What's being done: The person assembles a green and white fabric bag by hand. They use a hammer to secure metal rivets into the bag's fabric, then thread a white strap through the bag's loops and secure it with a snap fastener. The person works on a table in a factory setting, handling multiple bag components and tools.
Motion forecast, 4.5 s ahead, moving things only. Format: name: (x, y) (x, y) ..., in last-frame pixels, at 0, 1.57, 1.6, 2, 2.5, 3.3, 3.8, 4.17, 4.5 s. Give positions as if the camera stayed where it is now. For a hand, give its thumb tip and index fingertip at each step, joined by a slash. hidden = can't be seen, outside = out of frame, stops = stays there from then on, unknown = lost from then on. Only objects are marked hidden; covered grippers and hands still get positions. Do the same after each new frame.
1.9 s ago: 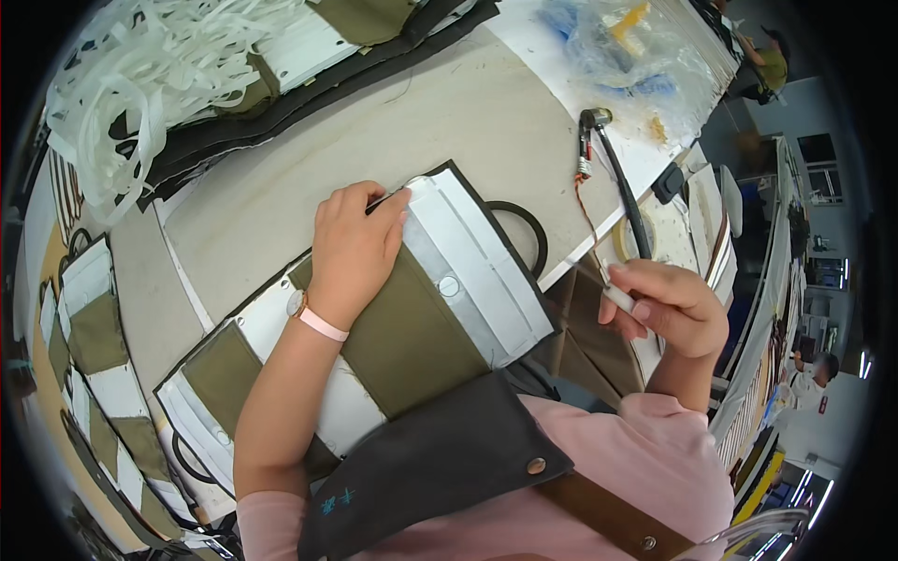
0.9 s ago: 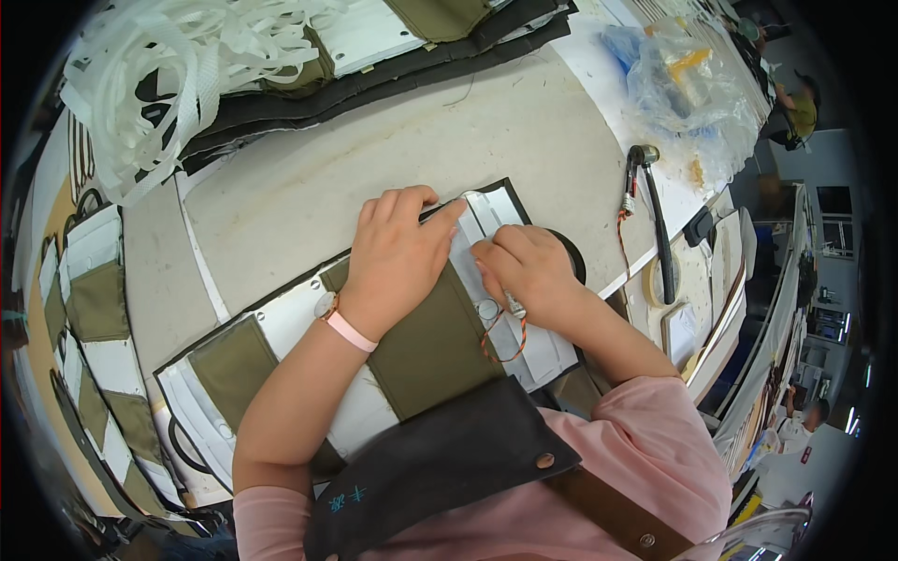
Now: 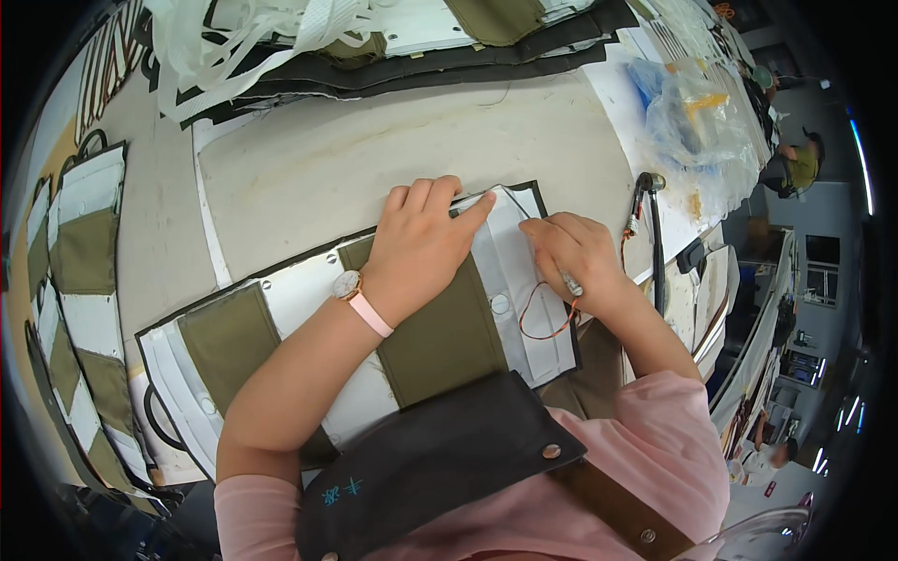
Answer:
awl with white handle and orange cord: (556, 265) (555, 281) (548, 284) (542, 276) (589, 232) (595, 184) (578, 218) (609, 190) (714, 280)
green and white bag panel: (372, 351) (375, 350) (377, 350) (376, 348) (375, 348) (376, 347) (375, 346) (374, 345) (390, 331)
left hand: (460, 229)/(488, 201) (456, 229)/(490, 200) (456, 228)/(491, 199) (473, 233)/(495, 199) (477, 238)/(493, 198) (478, 237)/(491, 201) (475, 239)/(491, 197) (474, 237)/(491, 199) (471, 231)/(486, 199)
right hand: (537, 251)/(530, 230) (546, 237)/(546, 225) (529, 254)/(526, 243) (520, 249)/(524, 238) (551, 209)/(550, 201) (580, 144)/(553, 154) (558, 186)/(534, 205) (592, 160)/(566, 164) (710, 244)/(714, 228)

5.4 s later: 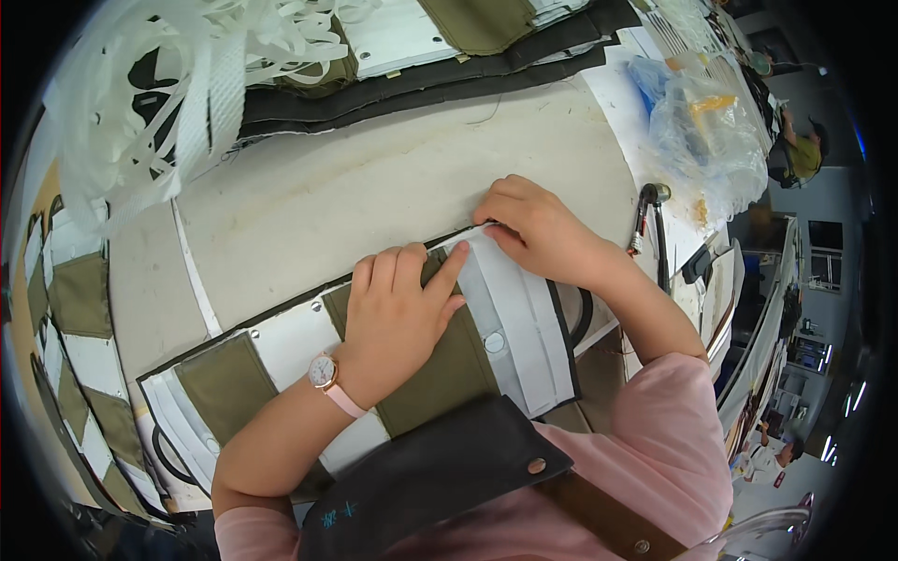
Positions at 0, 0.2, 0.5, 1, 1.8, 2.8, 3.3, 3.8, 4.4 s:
left hand: (452, 302)/(468, 253) (451, 307)/(466, 252) (452, 309)/(462, 251) (452, 304)/(448, 243) (449, 298)/(460, 247) (456, 299)/(474, 240) stops
right hand: (493, 234)/(482, 220) (522, 198)/(509, 192) (502, 231)/(479, 216) (508, 253)/(493, 236) (499, 260)/(484, 244) (498, 242)/(495, 226) (504, 234)/(494, 220) (513, 237)/(502, 220) (512, 270)/(497, 238)

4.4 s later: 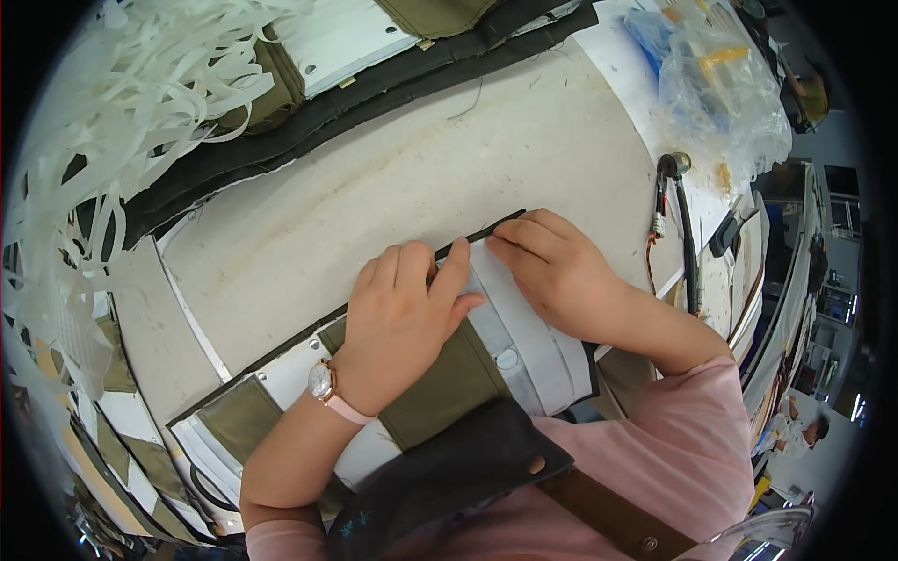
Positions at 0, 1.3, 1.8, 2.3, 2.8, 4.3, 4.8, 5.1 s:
hammer with black handle: (685, 213) (683, 187) (469, 270) (561, 217) (238, 285) (254, 389) (191, 378) (250, 376)
green and white bag panel: (379, 365) (355, 394) stops
left hand: (463, 304)/(468, 245) (419, 387)/(411, 330) (429, 387)/(419, 331) (447, 403)/(431, 334) (461, 430)/(460, 357) (317, 434)/(280, 396) (310, 441)/(279, 405) (306, 440)/(276, 405)
right hand: (520, 276)/(499, 243) (685, 202)/(689, 191) (505, 271)/(523, 257) (574, 221)/(607, 221) (328, 243)/(405, 253) (286, 380)/(312, 349) (246, 370)/(286, 341) (284, 374)/(309, 345)

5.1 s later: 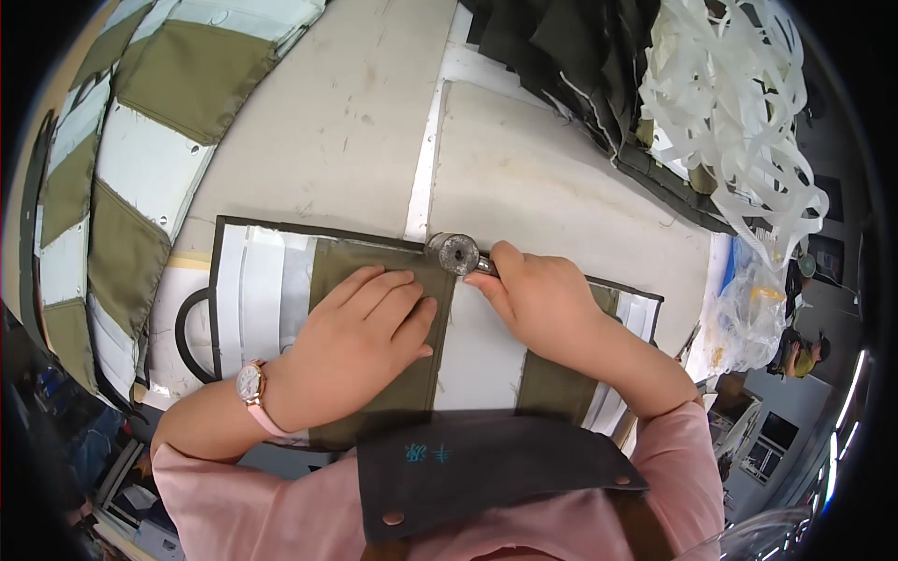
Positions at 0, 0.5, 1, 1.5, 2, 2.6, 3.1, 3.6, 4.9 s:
awl with white handle and orange cord: hidden hidden hidden hidden hidden hidden hidden (655, 362) (671, 347)
hammer with black handle: (480, 262) (513, 248) (555, 227) (483, 272) (413, 260) (581, 319) (689, 383) (679, 402) (679, 402)
green and white bag panel: (474, 346) (474, 346) (474, 346) (474, 346) (474, 346) (458, 332) (428, 296) (408, 278) hidden
left hand: (411, 356)/(433, 303) (401, 317)/(414, 255) (410, 311)/(443, 254) (370, 334)/(386, 271) (324, 309)/(312, 265) (240, 247)/(242, 238) (149, 275)/(158, 249) (145, 276)/(153, 261) unknown
right hand: (466, 283)/(506, 277) (496, 268)/(532, 269) (530, 246)/(554, 261) (474, 291)/(510, 286) (416, 275)/(457, 271) (555, 319)/(569, 315) (679, 384)/(678, 386) (657, 365)/(660, 363) (630, 362)/(642, 323)

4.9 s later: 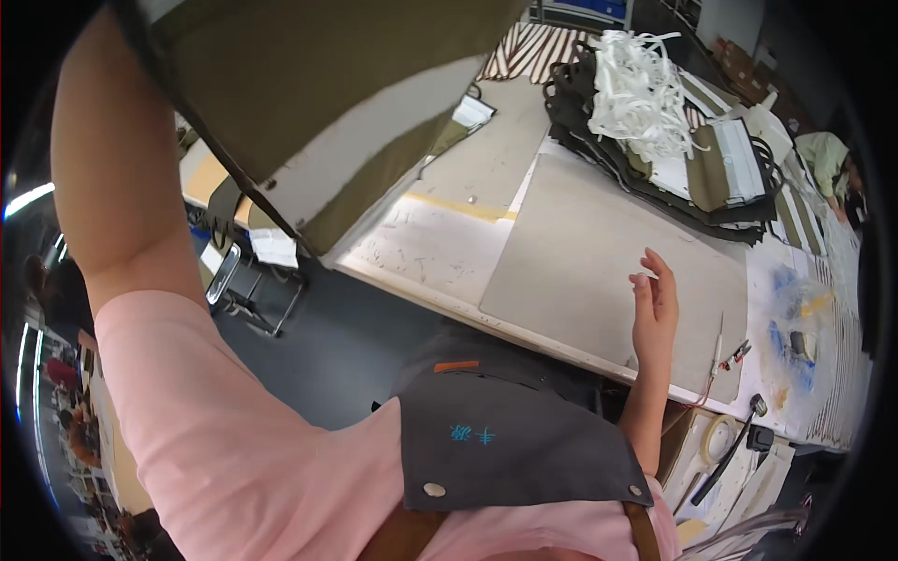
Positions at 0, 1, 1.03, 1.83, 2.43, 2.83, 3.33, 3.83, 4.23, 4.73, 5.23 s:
green and white bag panel: (358, 133) (572, 279) (570, 274) (565, 267) (553, 268) (550, 275) (556, 267) (540, 266) (332, 140) (247, 158) (262, 156)
right hand: (641, 276)/(647, 253) (717, 331)/(718, 321) (716, 329)/(718, 320) (593, 271)/(617, 236) (697, 321)/(718, 307) (714, 343)/(712, 347) (717, 334)/(712, 326) (777, 298)/(771, 282) (635, 15)/(597, 6) (326, 125)/(289, 106) (454, 213)/(431, 192)

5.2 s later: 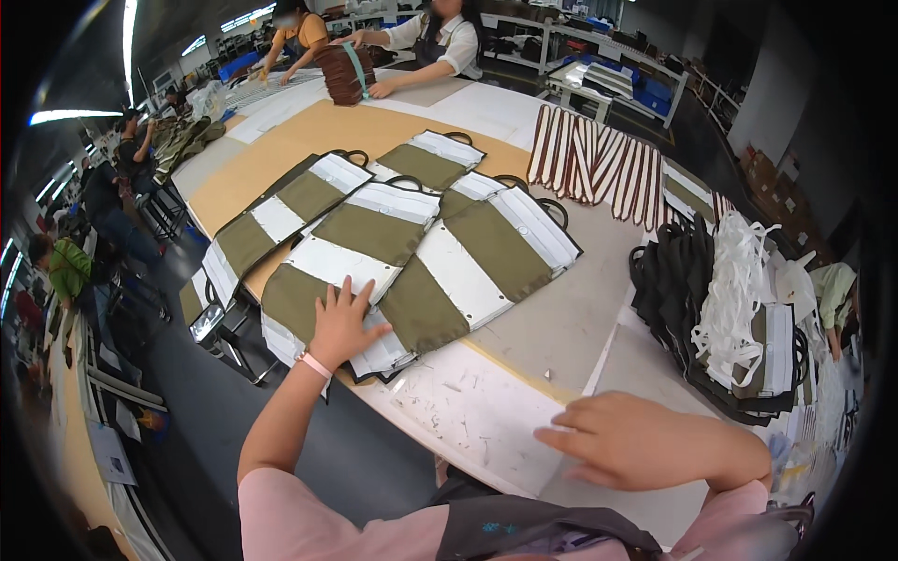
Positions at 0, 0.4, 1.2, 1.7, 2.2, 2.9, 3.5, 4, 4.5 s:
green and white bag panel: (344, 264) (346, 263) (686, 529) (649, 458) (607, 457) (634, 462) stops
white strap: hidden hidden hidden hidden hidden (702, 342) (700, 339) (721, 308) (781, 275)
left hand: (367, 313)/(357, 282) (331, 287)/(334, 277) (568, 474)/(608, 473) (542, 498)/(573, 487) (510, 440)/(532, 409) (700, 332)/(701, 330) (711, 340)/(718, 333) (715, 304)/(711, 298) (742, 264)/(748, 259)

